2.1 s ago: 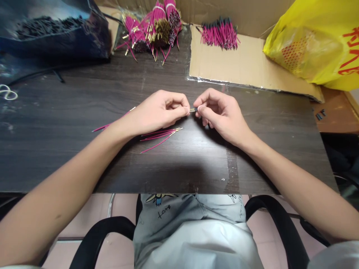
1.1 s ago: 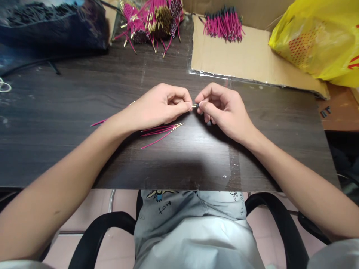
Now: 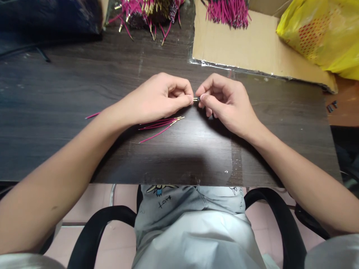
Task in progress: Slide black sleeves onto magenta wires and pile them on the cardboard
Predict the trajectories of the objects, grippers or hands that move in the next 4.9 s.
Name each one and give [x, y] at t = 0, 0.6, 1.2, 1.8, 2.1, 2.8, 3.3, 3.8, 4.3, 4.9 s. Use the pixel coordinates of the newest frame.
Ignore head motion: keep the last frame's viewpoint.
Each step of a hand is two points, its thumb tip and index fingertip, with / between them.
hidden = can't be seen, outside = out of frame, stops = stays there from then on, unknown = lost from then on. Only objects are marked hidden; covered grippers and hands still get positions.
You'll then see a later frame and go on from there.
left hand: [192, 102]/[190, 109] [194, 103]/[190, 110] [191, 102]/[189, 109] [193, 102]/[188, 107] [192, 101]/[187, 107] [192, 98]/[187, 104] [190, 97]/[186, 105] [190, 100]/[189, 106] [191, 100]/[188, 107] [193, 95]/[191, 102]
right hand: [196, 100]/[200, 101] [195, 99]/[200, 101] [197, 97]/[200, 100] [200, 99]/[200, 97] [200, 98]/[200, 95] [199, 93]/[199, 92] [198, 94]/[199, 94] [198, 94]/[199, 94] stops

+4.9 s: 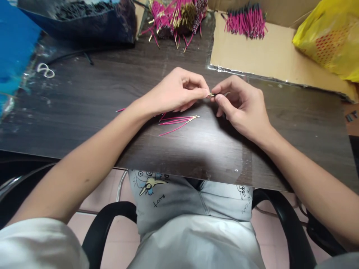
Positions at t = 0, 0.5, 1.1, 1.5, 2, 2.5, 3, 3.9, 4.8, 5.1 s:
left hand: [209, 95]/[206, 101] [210, 93]/[210, 97] [210, 93]/[209, 99] [209, 93]/[210, 97] [209, 93]/[209, 98] [209, 94]/[209, 99] [206, 95]/[206, 100] [208, 97]/[205, 102] [218, 97]/[210, 99] [226, 98]/[210, 99]
right hand: [210, 97]/[213, 96] [214, 91]/[214, 90] [214, 95]/[212, 93] [214, 92]/[214, 91] [214, 91]/[214, 91] [214, 92]/[215, 93] [213, 96]/[213, 95] [213, 98]/[210, 97] [216, 94]/[216, 95] [218, 92]/[218, 97]

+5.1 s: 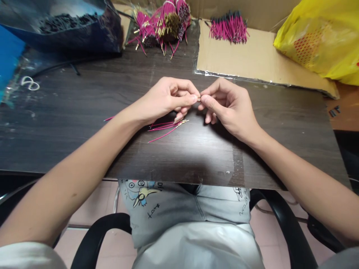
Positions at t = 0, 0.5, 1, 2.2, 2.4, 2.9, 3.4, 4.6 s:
pair of gold-tipped magenta wires: [199, 99] hidden hidden [187, 108] [180, 108] stops
left hand: [211, 103]/[197, 104] [211, 103]/[199, 98] [209, 105]/[200, 100] [202, 110]/[200, 100] [202, 109]/[200, 101] [202, 108]/[202, 103] [200, 110]/[202, 105] [200, 112]/[203, 107]
right hand: [201, 98]/[204, 102] [201, 100]/[202, 106] [196, 106]/[201, 110] [191, 112]/[199, 112] [191, 112]/[200, 112] [190, 112]/[201, 113] stops

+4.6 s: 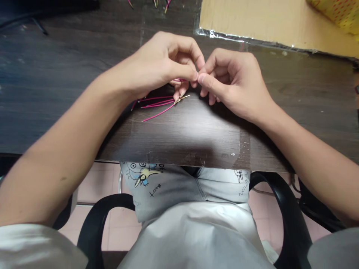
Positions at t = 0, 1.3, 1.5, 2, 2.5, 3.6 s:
right hand: [188, 80]/[204, 86] [195, 87]/[205, 84] [198, 84]/[206, 83] stops

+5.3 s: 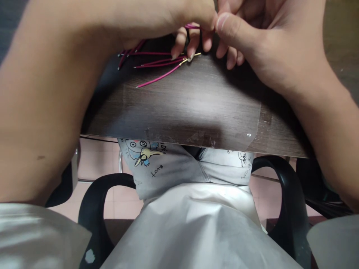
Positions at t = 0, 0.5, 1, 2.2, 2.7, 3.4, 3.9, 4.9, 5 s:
small black sleeve: hidden hidden hidden outside outside outside outside [224, 4] [225, 6]
pair of gold-tipped magenta wires: hidden [192, 27] hidden outside outside outside outside [192, 3] [193, 2]
right hand: [221, 25]/[221, 29] [219, 27]/[222, 34] [218, 25]/[225, 32] outside outside outside outside/[224, 3] [227, 5]/[222, 15] outside/[222, 12]

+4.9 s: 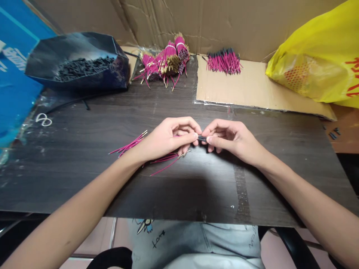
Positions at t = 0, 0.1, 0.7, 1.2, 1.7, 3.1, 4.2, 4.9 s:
right hand: [204, 141]/[203, 139] [205, 140]/[203, 138] [204, 139]/[203, 138] [204, 136]/[202, 136] [208, 138]/[199, 135] [206, 134]/[204, 134] [203, 139]/[203, 137] [203, 140]/[202, 140]

